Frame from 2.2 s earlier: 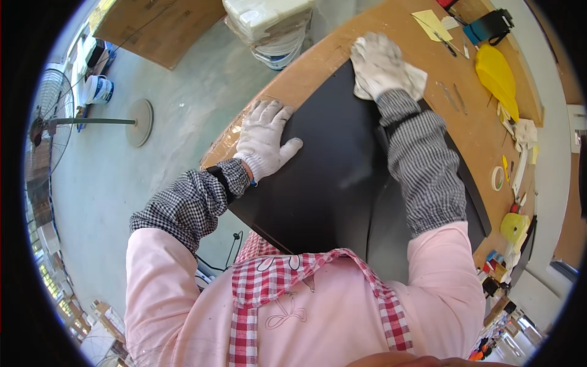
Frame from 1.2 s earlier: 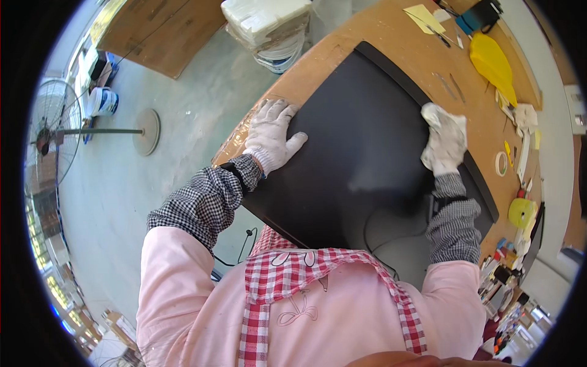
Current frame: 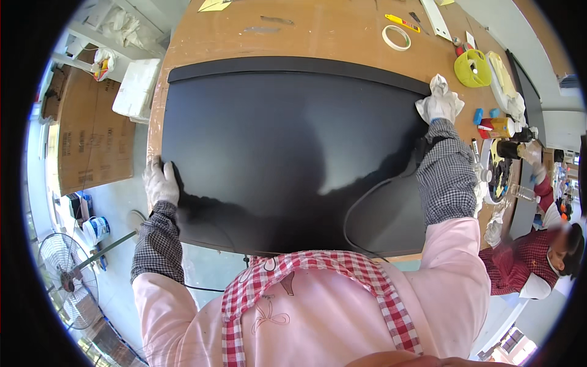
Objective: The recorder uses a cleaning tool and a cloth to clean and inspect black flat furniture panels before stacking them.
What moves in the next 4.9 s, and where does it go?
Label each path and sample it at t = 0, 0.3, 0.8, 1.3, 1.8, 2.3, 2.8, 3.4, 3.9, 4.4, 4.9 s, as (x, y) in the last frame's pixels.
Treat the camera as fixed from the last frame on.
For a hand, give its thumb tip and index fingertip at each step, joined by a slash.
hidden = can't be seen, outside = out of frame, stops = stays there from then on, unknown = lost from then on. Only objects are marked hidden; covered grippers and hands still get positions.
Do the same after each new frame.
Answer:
crumpled white cleaning cloth: (439, 99) (386, 83) (439, 99) (391, 81) (374, 83) (361, 79) (409, 166) (409, 95) (375, 89) (293, 72) (418, 92)
left hand: (170, 165)/(155, 156) (249, 132)/(230, 110) (259, 129)/(241, 105) (261, 130)/(244, 107) (262, 130)/(245, 106) (261, 131)/(244, 108) (263, 125)/(245, 103) (229, 168)/(213, 145) (231, 174)/(215, 148) (235, 173)/(221, 145) (232, 172)/(216, 149)
right hand: (436, 82)/(440, 89) (354, 77)/(361, 69) (427, 84)/(431, 77) (375, 71)/(380, 69) (352, 72)/(350, 62) (339, 67)/(344, 65) (413, 152)/(407, 145) (399, 81)/(405, 77) (363, 79)/(363, 68) (292, 83)/(277, 68) (398, 69)/(408, 79)

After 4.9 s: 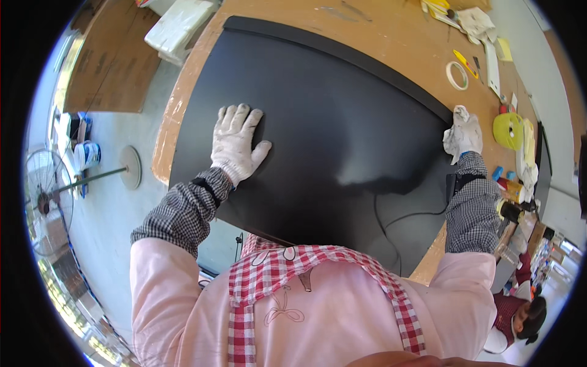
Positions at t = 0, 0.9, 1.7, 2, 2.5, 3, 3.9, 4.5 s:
crumpled white cleaning cloth: (458, 133) (256, 26) (257, 28) (338, 63) (386, 193) (291, 196) (397, 227) (397, 227)
left hand: (265, 141)/(257, 111) (236, 95)/(225, 69) (236, 95)/(227, 68) (237, 95)/(228, 69) (234, 82)/(223, 59) (222, 124)/(212, 97) (260, 179)/(244, 152) (247, 176)/(234, 150)
right hand: (453, 107)/(456, 119) (238, 21)/(254, 15) (236, 15)/(249, 22) (326, 38)/(336, 38) (383, 165)/(391, 157) (278, 193)/(282, 175) (466, 231)/(466, 229) (468, 233)/(476, 233)

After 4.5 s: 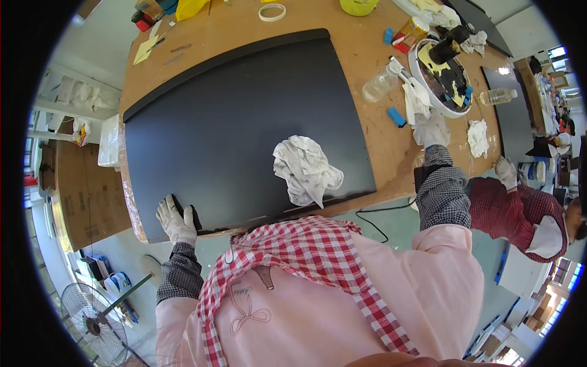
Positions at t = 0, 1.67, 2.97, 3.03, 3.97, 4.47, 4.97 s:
thin metal scraper blade: hidden (169, 62) (169, 62) (169, 62) (169, 66) (173, 53) (269, 81)
left hand: (186, 209)/(167, 196) (147, 174)/(138, 174) (176, 69)/(174, 69) (178, 68)/(176, 69) (173, 73)/(170, 71) (173, 63)/(169, 61) (263, 157)/(274, 160)
right hand: (419, 113)/(433, 107) (307, 147)/(310, 119) (247, 148)/(247, 129) (247, 148)/(247, 128) (240, 149)/(243, 129) (241, 148)/(245, 129) (263, 137)/(251, 142)

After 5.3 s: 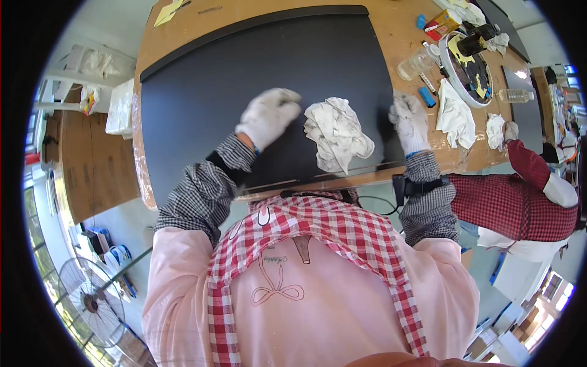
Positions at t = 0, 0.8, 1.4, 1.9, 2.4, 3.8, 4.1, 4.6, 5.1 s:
left hand: (294, 108)/(295, 101) (256, 111)/(248, 94) unknown
right hand: (391, 100)/(390, 99) (395, 92)/(395, 87) (396, 93)/(397, 87) (396, 92)/(398, 88) stops

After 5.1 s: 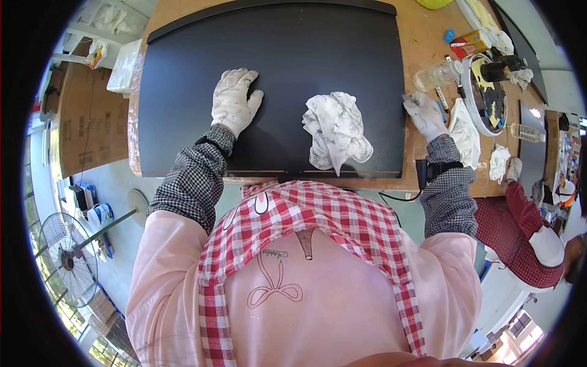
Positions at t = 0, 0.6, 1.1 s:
thin metal scraper blade: (406, 97) (407, 96) (410, 128)
right hand: (405, 100)/(406, 100) (404, 101)/(407, 102) (411, 131)/(410, 135)

